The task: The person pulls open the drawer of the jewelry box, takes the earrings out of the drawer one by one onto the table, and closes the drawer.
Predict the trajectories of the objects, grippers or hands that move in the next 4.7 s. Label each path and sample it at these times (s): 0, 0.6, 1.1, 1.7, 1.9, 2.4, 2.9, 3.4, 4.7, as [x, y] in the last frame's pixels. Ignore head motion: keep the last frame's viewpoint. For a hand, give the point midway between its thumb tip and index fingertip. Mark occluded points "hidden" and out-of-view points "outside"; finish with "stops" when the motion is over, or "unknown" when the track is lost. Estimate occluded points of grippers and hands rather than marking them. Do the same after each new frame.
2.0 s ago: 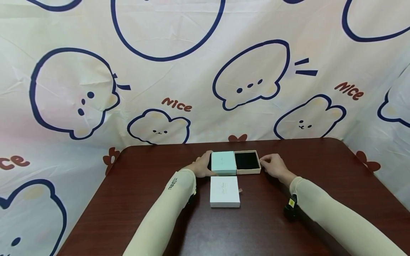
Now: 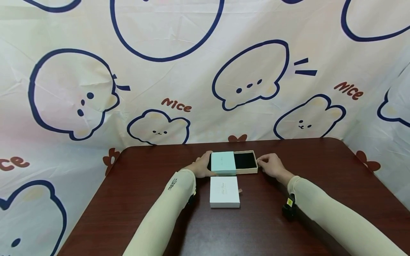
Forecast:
right hand: [253, 161] [252, 162] [250, 162] [249, 162] [248, 162] [248, 162] [247, 162] [246, 162] [242, 162]

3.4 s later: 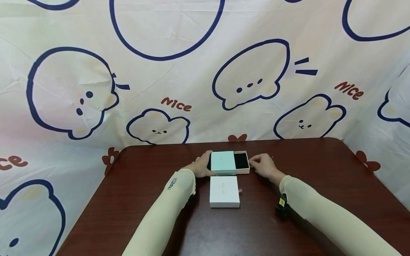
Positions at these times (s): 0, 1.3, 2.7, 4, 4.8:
right hand: [246, 162] [242, 162] [239, 162] stops

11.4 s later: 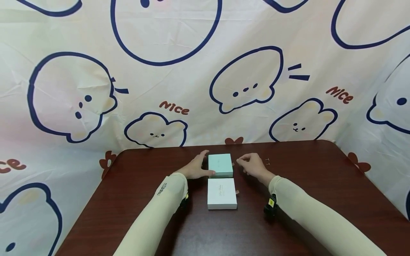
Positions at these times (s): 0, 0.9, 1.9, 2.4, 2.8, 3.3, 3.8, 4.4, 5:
left hand: [208, 160] [207, 159] [204, 166] [206, 171] [208, 176] [210, 181] [212, 185] [212, 190] [211, 191]
right hand: [233, 161] [236, 162] [240, 170] [240, 176] [237, 180] [234, 184] [234, 186] [232, 190] [232, 191]

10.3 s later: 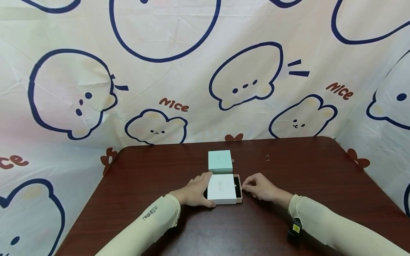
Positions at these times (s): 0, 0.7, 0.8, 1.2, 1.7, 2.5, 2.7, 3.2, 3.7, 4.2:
right hand: [238, 189] [240, 188] [240, 188] [240, 188] [241, 189] [243, 188] [243, 188] [245, 188] stops

